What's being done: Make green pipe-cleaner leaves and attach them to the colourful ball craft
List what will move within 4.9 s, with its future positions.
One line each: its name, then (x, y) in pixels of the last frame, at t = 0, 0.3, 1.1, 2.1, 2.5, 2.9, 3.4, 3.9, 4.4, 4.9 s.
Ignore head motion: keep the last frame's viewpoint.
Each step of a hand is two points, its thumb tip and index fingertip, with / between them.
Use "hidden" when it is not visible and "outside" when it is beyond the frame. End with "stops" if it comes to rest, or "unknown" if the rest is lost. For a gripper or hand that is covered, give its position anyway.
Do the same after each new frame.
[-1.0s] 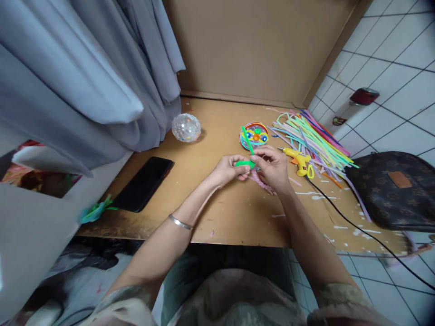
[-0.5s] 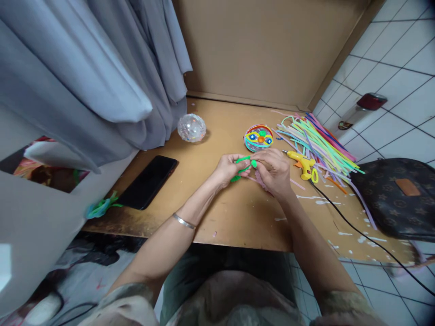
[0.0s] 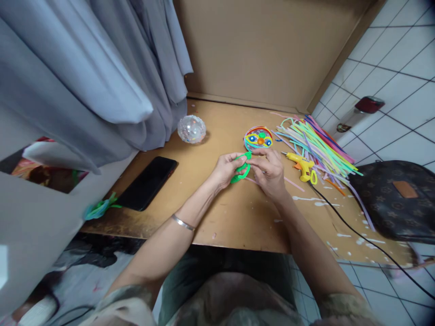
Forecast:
left hand: (253, 157)/(247, 161) (251, 151)/(243, 160) (255, 158)/(248, 163) (246, 150)/(240, 156) (252, 155)/(245, 161) (258, 165)/(249, 170) (253, 158)/(246, 162) (252, 153)/(243, 159) (252, 151)/(246, 158) (254, 158)/(247, 161)
right hand: (251, 162)/(245, 163) (251, 164)/(244, 165) (251, 162)/(251, 165) (246, 163)/(245, 171) (253, 161)/(248, 161) (253, 157)/(250, 155) (251, 161)/(249, 158) (250, 163)/(247, 166) (252, 162)/(250, 165) (252, 163)/(251, 167)

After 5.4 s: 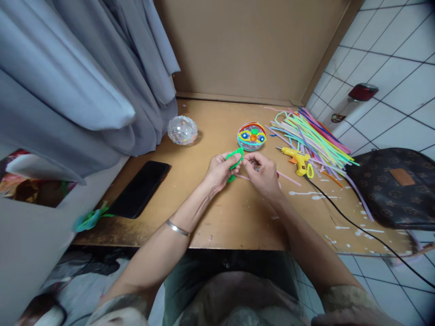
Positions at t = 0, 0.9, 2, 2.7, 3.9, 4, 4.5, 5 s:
green pipe-cleaner leaf: (237, 157) (235, 153) (240, 161) (241, 162) (246, 165) stops
left hand: (247, 154)/(239, 159) (244, 151)/(234, 159) (252, 165)/(241, 170) (253, 166)/(245, 169) (257, 170)/(247, 173) stops
right hand: (244, 161)/(243, 164) (246, 159)/(242, 162) (246, 158)/(245, 152) (247, 157)/(249, 153) (250, 153)/(249, 156) stops

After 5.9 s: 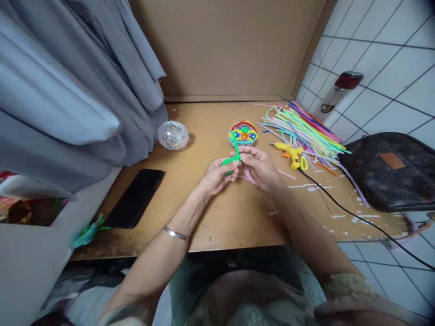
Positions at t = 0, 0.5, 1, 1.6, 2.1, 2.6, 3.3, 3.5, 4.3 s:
left hand: (243, 164)/(237, 167) (241, 164)/(234, 168) (238, 159)/(231, 163) (238, 157)/(230, 164) (234, 153)/(230, 160) (234, 152)/(230, 160) (236, 152)/(228, 159) (235, 154)/(227, 157) (237, 156)/(236, 158)

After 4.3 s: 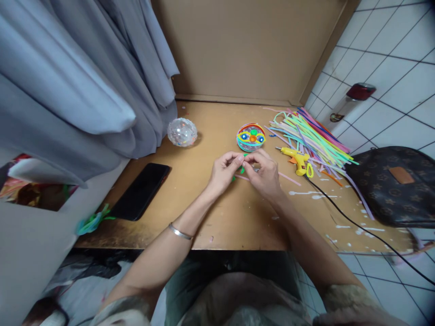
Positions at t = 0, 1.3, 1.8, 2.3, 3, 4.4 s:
green pipe-cleaner leaf: (243, 165) (246, 164) (245, 164) (245, 169) (245, 168) (237, 156)
left hand: (247, 158)/(245, 160) (251, 160)/(248, 158) (251, 161)/(244, 154) (253, 164)/(241, 152) (250, 169)/(244, 157) (244, 157)/(230, 150)
right hand: (244, 162)/(244, 166) (250, 154)/(249, 162) (249, 153)/(247, 162) unknown

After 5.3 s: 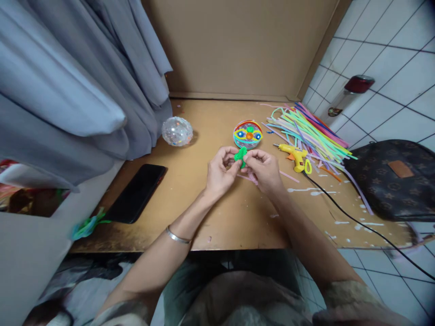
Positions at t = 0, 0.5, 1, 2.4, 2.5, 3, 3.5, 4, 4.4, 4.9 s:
green pipe-cleaner leaf: (241, 157) (241, 156) (241, 155) (233, 155) (233, 156) (232, 154) (235, 157) (239, 150) stops
left hand: (247, 161)/(238, 154) (245, 160)/(238, 154) (246, 158)/(237, 155) (238, 151)/(235, 157) (239, 152)/(235, 158) (236, 149)/(233, 155) (238, 151)/(233, 158) (243, 157)/(237, 164) stops

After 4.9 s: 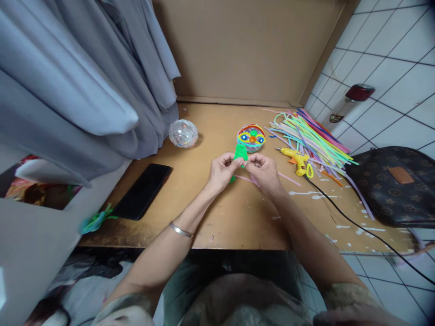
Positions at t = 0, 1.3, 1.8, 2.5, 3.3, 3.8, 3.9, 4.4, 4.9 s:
green pipe-cleaner leaf: (241, 154) (242, 159) (243, 160) (243, 162) (241, 157) (245, 165) (245, 166) (244, 167) (245, 169)
left hand: (248, 159)/(240, 164) (239, 151)/(233, 157) (243, 162)/(242, 154) (242, 161)/(239, 154) (243, 155)/(240, 157) (248, 160)/(240, 171) stops
right hand: (239, 162)/(247, 166) (241, 159)/(244, 162) (246, 161)/(249, 165) (245, 162)/(249, 167) (242, 159)/(244, 163) (248, 157)/(247, 160) (247, 157)/(246, 160) (244, 159)/(247, 162) (244, 162)/(249, 164)

